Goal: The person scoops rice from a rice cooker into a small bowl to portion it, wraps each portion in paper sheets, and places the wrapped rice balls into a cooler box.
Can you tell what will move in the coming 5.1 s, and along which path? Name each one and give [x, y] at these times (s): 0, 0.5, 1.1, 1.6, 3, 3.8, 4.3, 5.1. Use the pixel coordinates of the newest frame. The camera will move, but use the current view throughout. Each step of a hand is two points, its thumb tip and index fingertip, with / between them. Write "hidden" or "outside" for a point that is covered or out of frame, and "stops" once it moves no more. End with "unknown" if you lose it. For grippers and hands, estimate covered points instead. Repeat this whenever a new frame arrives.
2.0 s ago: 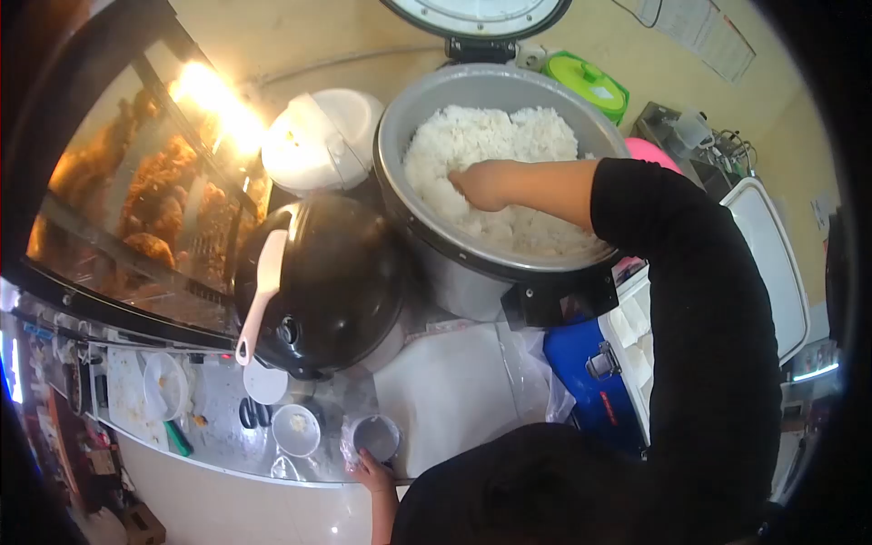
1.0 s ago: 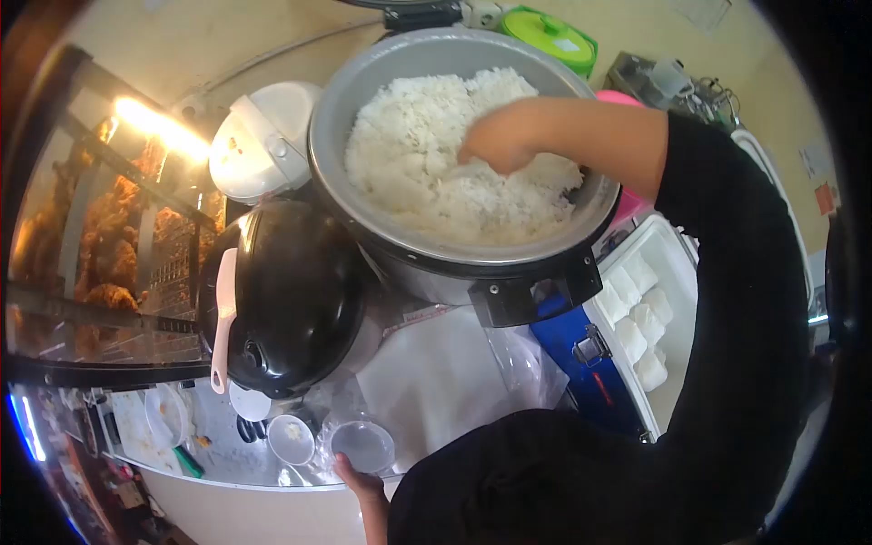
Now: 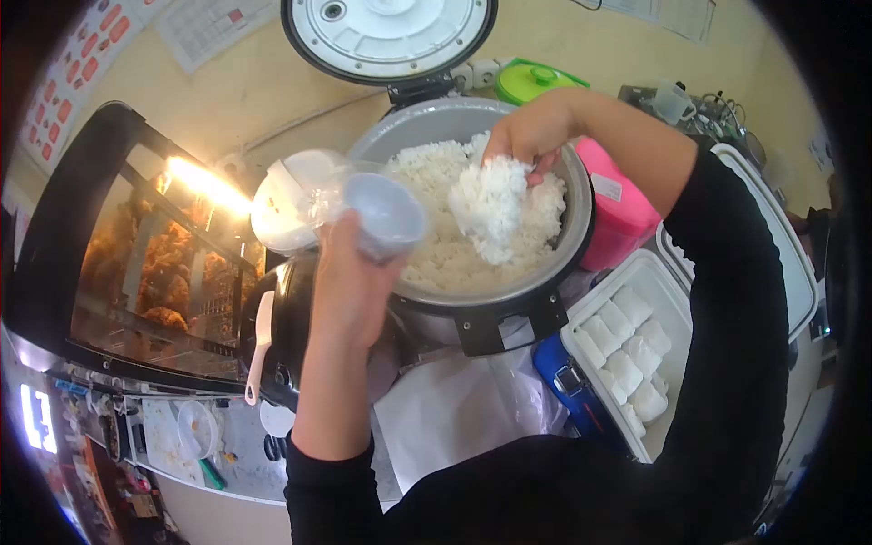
small plastic-lined bowl: [380, 214] [353, 235] [296, 272] [420, 221] [413, 172] [377, 176] [374, 302] [349, 421]
white rice paddle: [493, 199] [451, 183] [488, 252] [502, 160] [474, 173] [466, 151] [500, 212] [538, 285]
left hand: [343, 213]/[370, 194] [307, 243]/[342, 208] [245, 297]/[278, 251] [368, 207]/[405, 191] [378, 162]/[419, 143] [322, 179]/[359, 149] [283, 324]/[336, 253] [280, 447]/[319, 389]
right hand: [524, 181]/[504, 198] [474, 168]/[451, 166] [498, 251]/[481, 258] [540, 170]/[506, 158] [537, 188]/[483, 171] [518, 159]/[483, 155] [534, 217]/[531, 221] [588, 269]/[575, 248]

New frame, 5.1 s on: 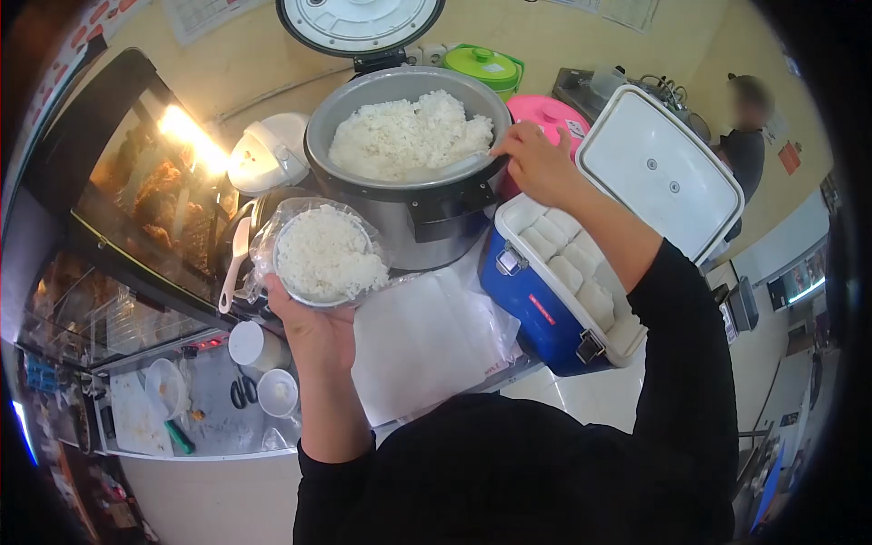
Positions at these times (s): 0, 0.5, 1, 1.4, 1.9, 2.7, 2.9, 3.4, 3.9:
small plastic-lined bowl: [322, 255] [318, 291] [339, 310] [372, 344] [407, 353] [314, 368] stops
white paper sheet wrapping a rice portion: [422, 343] [422, 343] [422, 343] [422, 343] [422, 343] [413, 364] [409, 352] [413, 337] [409, 321]
left hand: [260, 275]/[299, 233] [260, 310]/[294, 267] [288, 316]/[327, 284] [363, 339]/[366, 323] [413, 364]/[409, 335] [403, 386]/[393, 359] [387, 376]/[376, 358] [416, 376]/[425, 356] [400, 340]/[372, 305]
right hand: [509, 163]/[498, 153] [508, 139]/[495, 149] [508, 214]/[513, 213] [451, 388]/[440, 376] [450, 396]/[442, 388] [429, 358]/[428, 355] [422, 344]/[420, 338] [428, 307]/[424, 299] [413, 312]/[409, 291]

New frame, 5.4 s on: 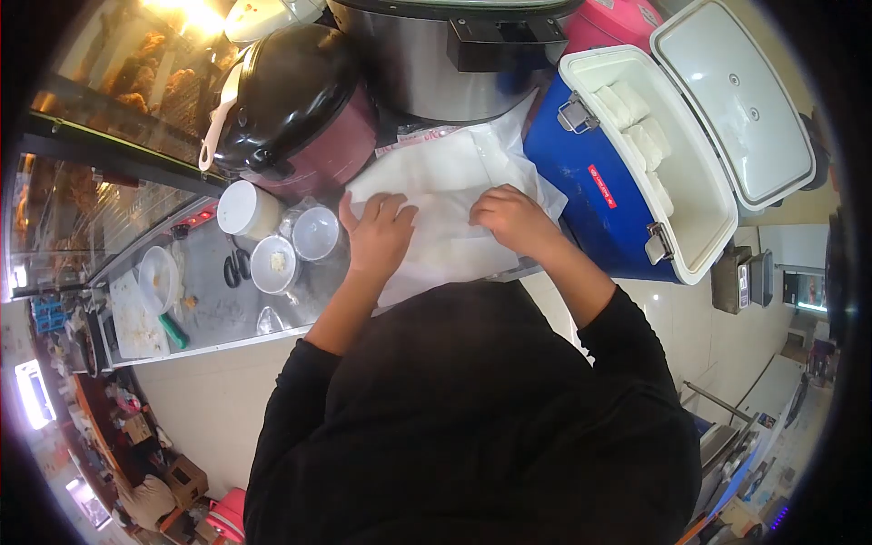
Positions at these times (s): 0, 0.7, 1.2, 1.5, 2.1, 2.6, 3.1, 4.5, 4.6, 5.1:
white paper sheet wrapping a rice portion: [443, 215] [434, 213] [432, 214] [422, 195] [406, 208] [426, 218] [705, 270] [656, 173] [653, 180] [653, 135]
left hand: [409, 226]/[409, 213] [406, 227]/[403, 211] [408, 226]/[405, 219] [408, 209]/[412, 201] [376, 195]/[404, 197] [389, 202]/[410, 196] [391, 226]/[373, 203] [656, 218]/[653, 207] [654, 216]/[650, 207] [754, 333]/[741, 320]
right hand: [490, 222]/[479, 222] [465, 216]/[463, 200] [457, 222]/[453, 207] [456, 206]/[443, 175] [407, 227]/[433, 188] [420, 248]/[436, 197] [709, 310]/[712, 226] [672, 195]/[672, 164] [669, 199]/[664, 169] [693, 145]/[684, 142]

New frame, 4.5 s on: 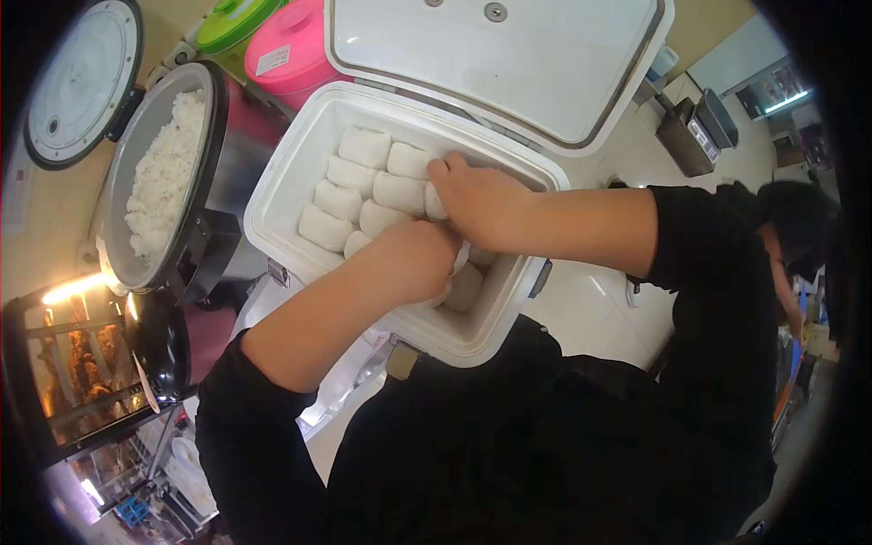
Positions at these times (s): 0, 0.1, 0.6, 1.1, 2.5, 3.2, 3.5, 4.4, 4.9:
small plastic-lined bowl: [246, 399] [246, 399] [246, 399] [246, 399] [238, 411] [175, 391] [109, 318] [92, 282] [89, 298]
white paper sheet wrapping a rice portion: [437, 200] [442, 207] [406, 163] stops
left hand: [443, 272]/[445, 251] [438, 274]/[440, 255] [509, 476]/[520, 433] outside [231, 420]/[240, 406] [163, 421]/[168, 385] [89, 349]/[95, 315] [73, 319]/[80, 282] [73, 337]/[77, 299]
right hand: [457, 224]/[442, 181] [457, 229]/[441, 189] [402, 183]/[401, 178] [158, 204]/[168, 190] [158, 150]/[152, 166] [181, 202]/[185, 217] [183, 193]/[183, 210] [177, 152]/[178, 157] [186, 176]/[195, 181]

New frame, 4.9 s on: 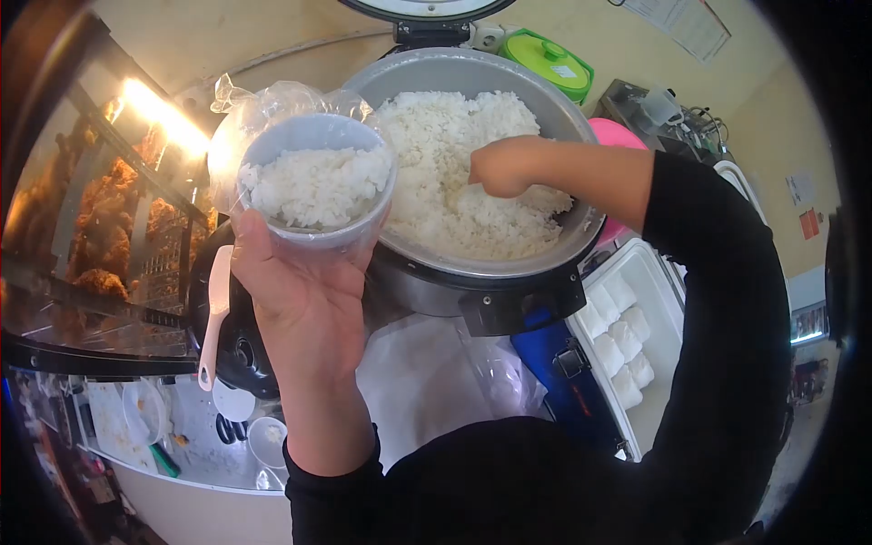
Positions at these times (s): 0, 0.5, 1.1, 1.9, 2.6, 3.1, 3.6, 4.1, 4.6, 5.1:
small plastic-lined bowl: [316, 183] [327, 173] [367, 170] [408, 162] [368, 163] [420, 160] [347, 181] [395, 174] [450, 164] [457, 174]
white rice paddle: hidden [481, 222] [490, 199] [473, 120] [479, 229] [492, 158] [460, 223] [501, 147] [511, 95] [454, 172]
left hand: [233, 210]/[286, 153] [249, 189]/[301, 137] [337, 154]/[357, 130] [401, 139]/[384, 111] [329, 141]/[361, 115] [424, 144]/[399, 114] [299, 164]/[347, 126] [365, 147]/[403, 131] [424, 145]/[461, 121] [439, 137]/[460, 117]
right hand: [498, 184]/[479, 189] [501, 218]/[474, 223] [540, 187]/[532, 197] [544, 124]/[502, 102] [516, 214]/[490, 215] [567, 153]/[534, 135] [490, 200]/[461, 213] [559, 143]/[529, 129] [610, 154]/[587, 95] [564, 191]/[518, 172]

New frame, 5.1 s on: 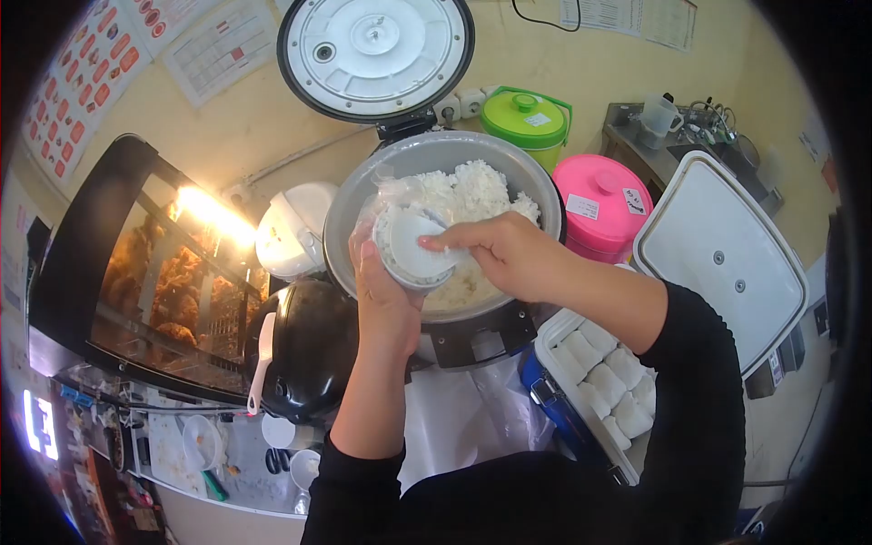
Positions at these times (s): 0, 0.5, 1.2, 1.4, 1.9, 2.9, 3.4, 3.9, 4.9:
small plastic-lined bowl: [413, 248] [362, 266] [415, 271] [402, 271] [407, 270] [372, 287] [356, 304] [318, 351] [333, 458]
white rice paddle: [425, 244] [456, 202] [460, 186] [447, 193] [456, 181] [468, 260] [468, 260] [468, 260] hidden
left hand: [359, 235]/[389, 212] [296, 270]/[334, 235] [355, 269]/[403, 242] [345, 270]/[395, 240] [353, 270]/[404, 240] [313, 291]/[362, 256] [296, 313]/[348, 275] [262, 360]/[312, 316] [293, 462]/[327, 432]
right hand: [477, 246]/[431, 242] [493, 202]/[488, 207] [530, 205]/[456, 182] [514, 236]/[440, 238] [516, 225]/[455, 224] [492, 212]/[488, 223] [511, 213]/[530, 206] [555, 221]/[568, 217] [474, 474]/[487, 473]

